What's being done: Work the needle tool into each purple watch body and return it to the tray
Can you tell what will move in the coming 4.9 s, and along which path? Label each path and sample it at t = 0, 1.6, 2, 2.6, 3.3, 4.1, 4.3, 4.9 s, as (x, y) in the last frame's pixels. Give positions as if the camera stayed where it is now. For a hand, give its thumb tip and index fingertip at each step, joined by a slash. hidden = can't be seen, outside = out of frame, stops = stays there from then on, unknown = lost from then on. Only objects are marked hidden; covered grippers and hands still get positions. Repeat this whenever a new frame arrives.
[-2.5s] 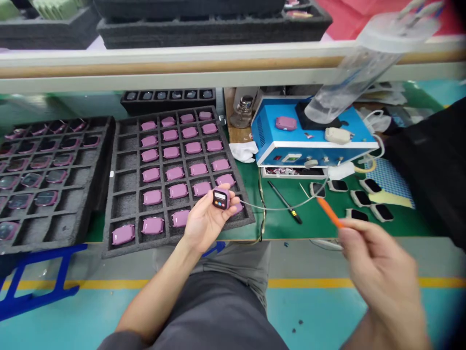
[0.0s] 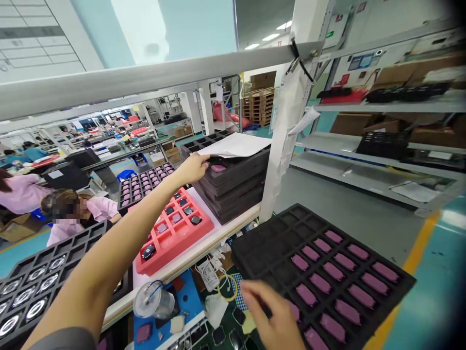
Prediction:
left hand: (207, 165)/(212, 165) outside outside outside outside outside stops

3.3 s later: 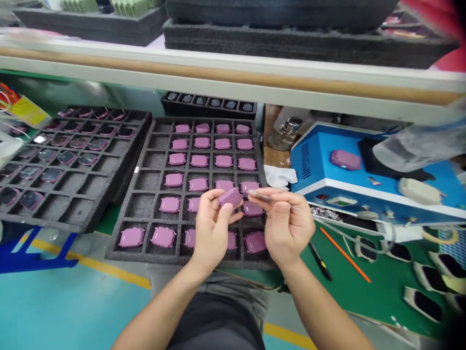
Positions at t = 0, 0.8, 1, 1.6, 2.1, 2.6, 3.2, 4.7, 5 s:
needle tool with clear tube: (256, 195) (248, 203) (248, 204) (248, 204) (249, 204) (250, 203) (241, 199) stops
left hand: (235, 202)/(226, 194) (244, 210)/(238, 193) (244, 209)/(238, 192) (243, 209)/(238, 192) (243, 209)/(238, 192) (244, 209)/(238, 193) (244, 204)/(234, 188) stops
right hand: (279, 201)/(269, 200) (265, 210)/(258, 209) (264, 209)/(257, 209) (264, 208)/(258, 208) (264, 207)/(257, 208) (264, 207)/(257, 209) (266, 200)/(255, 202) stops

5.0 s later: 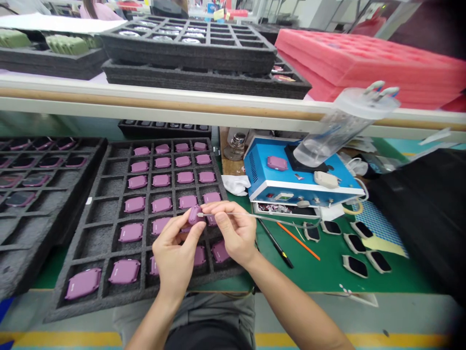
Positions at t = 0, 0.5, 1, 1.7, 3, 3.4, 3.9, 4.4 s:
purple watch body: (195, 215) (196, 215) (195, 216) (97, 242) stops
purple watch body: (25, 203) (25, 203) (25, 203) (25, 203) (19, 206) (194, 220) (198, 219) (199, 219)
left hand: (202, 221)/(194, 209) (203, 221)/(195, 209) (202, 223)/(196, 209) (91, 245)/(103, 230) (57, 205)/(53, 198) (195, 227)/(193, 213) (198, 229)/(197, 212) (197, 229)/(197, 211)
right hand: (218, 213)/(211, 216) (218, 212)/(210, 216) (216, 215)/(210, 219) (217, 221)/(217, 222) (217, 217)/(220, 214) (217, 218)/(211, 218) stops

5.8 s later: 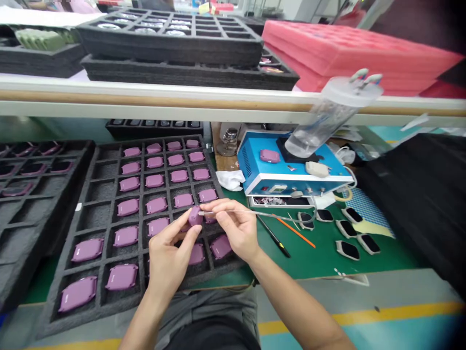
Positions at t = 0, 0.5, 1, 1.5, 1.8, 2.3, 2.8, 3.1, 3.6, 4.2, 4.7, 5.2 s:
needle tool with clear tube: (206, 213) (205, 215) (204, 216) (204, 216) (204, 216) (204, 214) (207, 213) (208, 218) (204, 222) (207, 227) (207, 217) (207, 217)
purple watch body: (195, 216) (194, 217) (194, 218) (194, 219) (195, 218) (194, 217) (196, 216) (181, 224) (97, 222) stops
purple watch body: (60, 165) (60, 165) (60, 165) (60, 165) (60, 165) (60, 165) (60, 165) (64, 169) (69, 176) (78, 186) (195, 221) (196, 220)
left hand: (199, 225)/(193, 208) (200, 226)/(194, 209) (200, 227)/(196, 210) (199, 227)/(196, 210) (199, 227)/(195, 209) (199, 226)/(194, 209) (199, 225)/(195, 209) (167, 234)/(172, 214) (74, 214)/(88, 202) (87, 194)/(97, 190) (198, 225)/(199, 213) (200, 228)/(201, 213)
right hand: (217, 213)/(212, 214) (217, 214)/(211, 215) (216, 215)/(210, 216) (215, 216)/(210, 216) (215, 215)/(210, 216) (214, 213)/(209, 214) (214, 212)/(209, 213) (218, 220)/(214, 220) (215, 224)/(215, 222) (218, 222)/(215, 220) (220, 218)/(212, 218) (219, 218)/(212, 217)

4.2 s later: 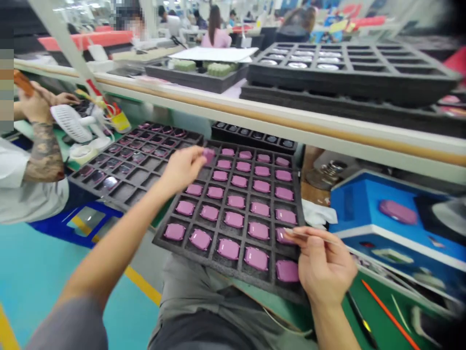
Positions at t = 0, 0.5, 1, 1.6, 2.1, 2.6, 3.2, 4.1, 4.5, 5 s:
needle tool with clear tube: (293, 233) (300, 225) (299, 225) (298, 225) (303, 222) (304, 223) (303, 222) (304, 222) (299, 226) (294, 230)
purple watch body: (207, 156) (292, 222) (292, 221) (290, 221) (294, 219) (294, 219) (293, 219) (290, 219) (282, 223) (205, 174)
left hand: (209, 163)/(211, 162) (287, 227)/(284, 218) (286, 231)/(288, 219) (288, 231)/(288, 218) (290, 229)/(287, 217) (290, 229)/(287, 217) (291, 229)/(287, 216) (291, 229)/(285, 217) (277, 230)/(280, 221) (201, 168)/(208, 165)
right hand: (310, 236)/(304, 232) (316, 233)/(306, 228) (314, 233)/(305, 228) (313, 233)/(306, 229) (316, 229)/(308, 225) (316, 229)/(309, 225) (316, 228)/(306, 225) (318, 228)/(306, 225) (313, 236)/(305, 233) (311, 235)/(306, 232)

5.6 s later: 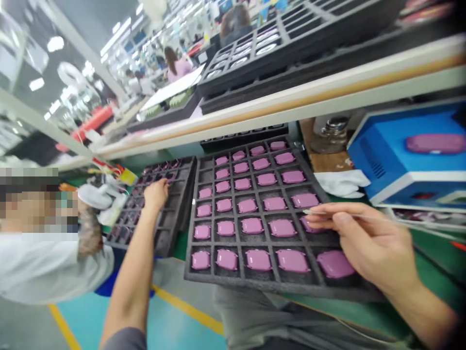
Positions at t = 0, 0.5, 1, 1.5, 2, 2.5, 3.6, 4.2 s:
purple watch body: (166, 183) (295, 220) (296, 216) (295, 217) (296, 218) (296, 213) stops
left hand: (176, 177)/(173, 176) (296, 222)/(293, 210) (303, 223)/(298, 209) (302, 224)/(297, 210) (303, 224)/(297, 210) (304, 220)/(295, 207) stops
right hand: (332, 215)/(320, 211) (339, 223)/(328, 223) (328, 224)/(318, 221) (327, 222)/(317, 220) (330, 223)/(319, 221) (328, 216)/(316, 216) stops

